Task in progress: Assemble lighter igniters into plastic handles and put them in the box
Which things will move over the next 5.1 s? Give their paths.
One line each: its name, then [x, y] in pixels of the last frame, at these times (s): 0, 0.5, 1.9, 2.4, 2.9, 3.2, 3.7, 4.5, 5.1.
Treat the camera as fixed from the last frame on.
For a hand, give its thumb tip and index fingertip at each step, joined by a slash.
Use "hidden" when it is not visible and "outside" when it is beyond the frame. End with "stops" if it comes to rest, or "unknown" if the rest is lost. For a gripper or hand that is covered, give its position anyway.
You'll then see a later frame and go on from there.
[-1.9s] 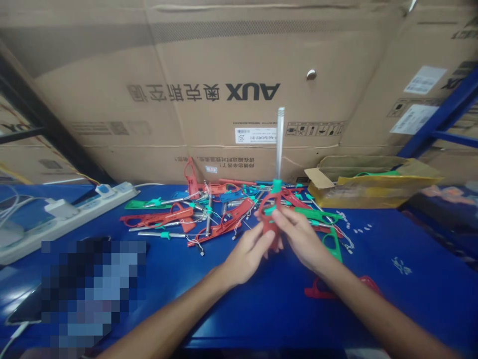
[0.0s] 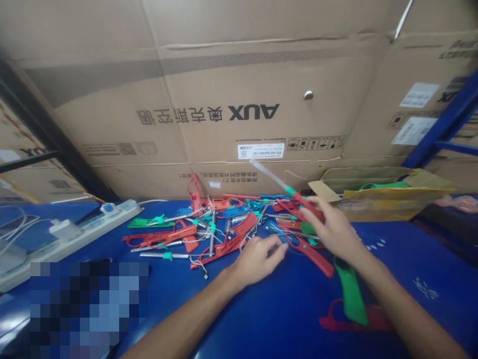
assembled red lighter with metal nozzle: [300, 200] [419, 182] hidden hidden hidden hidden hidden hidden hidden
red plastic handle shell: [311, 254] [311, 254] [311, 254] [311, 254] [311, 254] [311, 254] [311, 254] [311, 254] [305, 235]
left hand: [286, 247]/[282, 258] [287, 248]/[283, 259] [288, 249]/[280, 259] [288, 248]/[285, 257] [288, 248]/[285, 257] [288, 250]/[285, 256] [253, 223]/[245, 220] [294, 265]/[289, 259] [289, 266]/[285, 254]
right hand: [304, 209]/[302, 203] [424, 185]/[428, 171] unknown

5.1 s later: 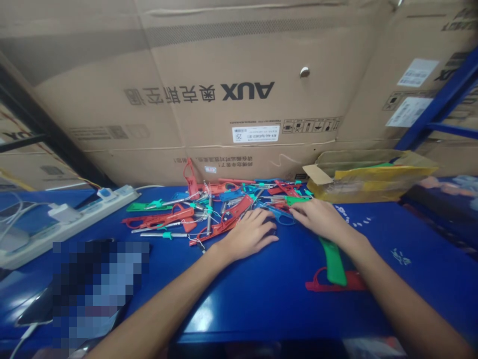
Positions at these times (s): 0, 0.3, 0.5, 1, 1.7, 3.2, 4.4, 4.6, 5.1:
red plastic handle shell: [296, 213] [291, 210] [288, 210] [293, 199] [278, 197] stops
blue plastic handle shell: [282, 215] [282, 215] [282, 215] [282, 215] [282, 215] [281, 224] [261, 242] [262, 246] [265, 246]
red plastic handle shell: [230, 218] [230, 218] [230, 218] [231, 214] [222, 227] stops
left hand: [280, 241]/[277, 231] [281, 242]/[280, 233] [277, 233]/[277, 224] [236, 213]/[230, 212] [225, 199]/[225, 195] [222, 200]/[226, 198] [218, 197]/[213, 190] [213, 197]/[211, 192] [214, 190]/[215, 172]
right hand: [291, 210]/[292, 216] [296, 204]/[296, 209] [296, 205]/[298, 211] [298, 201]/[302, 205] [286, 197]/[290, 187] [280, 213]/[279, 208] [261, 238]/[253, 232] [262, 244]/[256, 239] [268, 252]/[264, 243]

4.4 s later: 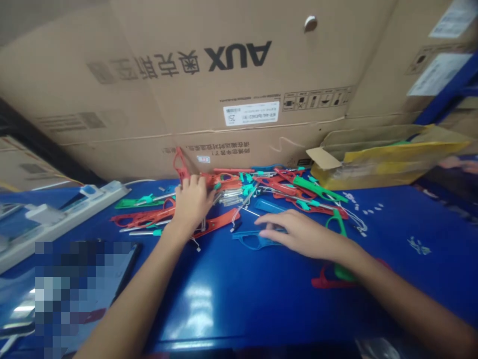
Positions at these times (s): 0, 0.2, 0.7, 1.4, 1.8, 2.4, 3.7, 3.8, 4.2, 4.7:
blue plastic handle shell: [261, 239] [261, 243] [264, 242] [273, 246] stops
metal igniter tube with green collar and wires: hidden hidden hidden hidden hidden hidden [279, 194] [262, 185] [244, 181] [247, 195]
left hand: [213, 189]/[207, 182] [208, 190]/[206, 184] [208, 182]/[208, 162] [239, 199]/[238, 197] [249, 204]/[242, 202] [247, 205]/[242, 201] [282, 215]/[286, 221] [271, 204]/[278, 208] [258, 195]/[266, 193] [267, 206]/[263, 218]
right hand: [261, 234]/[253, 227] [262, 241]/[256, 234] [270, 249]/[265, 238] [292, 199]/[288, 201] [286, 206]/[282, 203] [280, 202]/[278, 202] [286, 185]/[282, 192] [280, 193]/[273, 193] [259, 222]/[251, 211] [268, 206]/[269, 214]

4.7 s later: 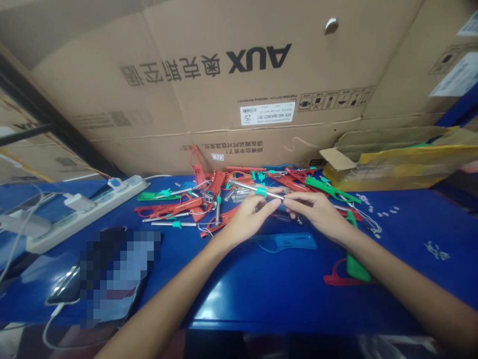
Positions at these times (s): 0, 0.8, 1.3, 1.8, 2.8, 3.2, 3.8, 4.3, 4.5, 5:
metal igniter tube with green collar and wires: [262, 191] [264, 191] [259, 187] [257, 190] [257, 190] [260, 197] [235, 230] [233, 240] stops
left hand: [282, 202]/[277, 213] [269, 201]/[276, 193] [260, 194]/[263, 186] [264, 198]/[270, 184] [263, 196]/[265, 189] [267, 203]/[269, 197] [261, 232]/[263, 226] [254, 243]/[258, 234] [251, 241]/[257, 230] [253, 241]/[255, 240]
right hand: [283, 202]/[283, 210] [282, 207]/[276, 190] [294, 193]/[289, 188] [297, 192]/[292, 188] [290, 192]/[287, 199] [293, 190]/[290, 192] [273, 216]/[274, 224] [270, 225]/[267, 229] stops

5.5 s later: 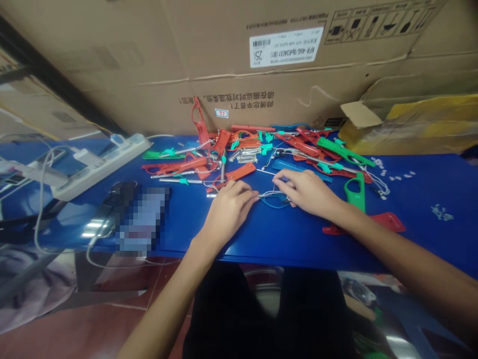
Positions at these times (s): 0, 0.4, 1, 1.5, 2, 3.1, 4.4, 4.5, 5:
metal igniter tube with green collar and wires: [238, 196] [237, 199] [237, 200] [236, 199] [237, 199] [251, 197] [280, 198] stops
left hand: [258, 198]/[260, 196] [258, 199]/[260, 197] [258, 200]/[260, 199] [262, 201]/[260, 192] [263, 176]/[252, 180] [256, 197]/[253, 200] [281, 205]/[280, 206] [279, 204]/[280, 206] [275, 201]/[274, 202]
right hand: [275, 182]/[273, 186] [277, 183]/[276, 187] [277, 186]/[277, 189] [291, 199]/[290, 189] [292, 201]/[290, 200] [289, 203]/[299, 206] [292, 197]/[293, 203] [291, 197]/[291, 203] [292, 199]/[297, 205]

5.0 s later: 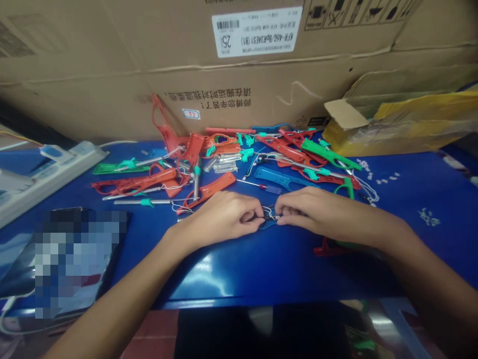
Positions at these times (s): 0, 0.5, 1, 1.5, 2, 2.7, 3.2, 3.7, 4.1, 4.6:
metal igniter tube with green collar and wires: [264, 213] [264, 212] [264, 213] [266, 214] [264, 213] [265, 213] [269, 213] [214, 219] stops
left hand: [259, 221]/[258, 222] [259, 220]/[258, 223] [258, 221]/[258, 222] [263, 222]/[262, 223] [263, 224]/[263, 225] [263, 222]/[264, 225] [267, 216]/[268, 216] [218, 158]/[216, 167] [213, 160]/[215, 162] [185, 154]/[190, 155]
right hand: [278, 219]/[284, 225] [278, 215]/[283, 224] [278, 215]/[282, 223] [278, 214]/[281, 222] [275, 214]/[283, 218] [282, 212]/[283, 222] [282, 214]/[280, 223] [283, 186]/[272, 185] [278, 182]/[269, 181] [271, 192]/[258, 187]

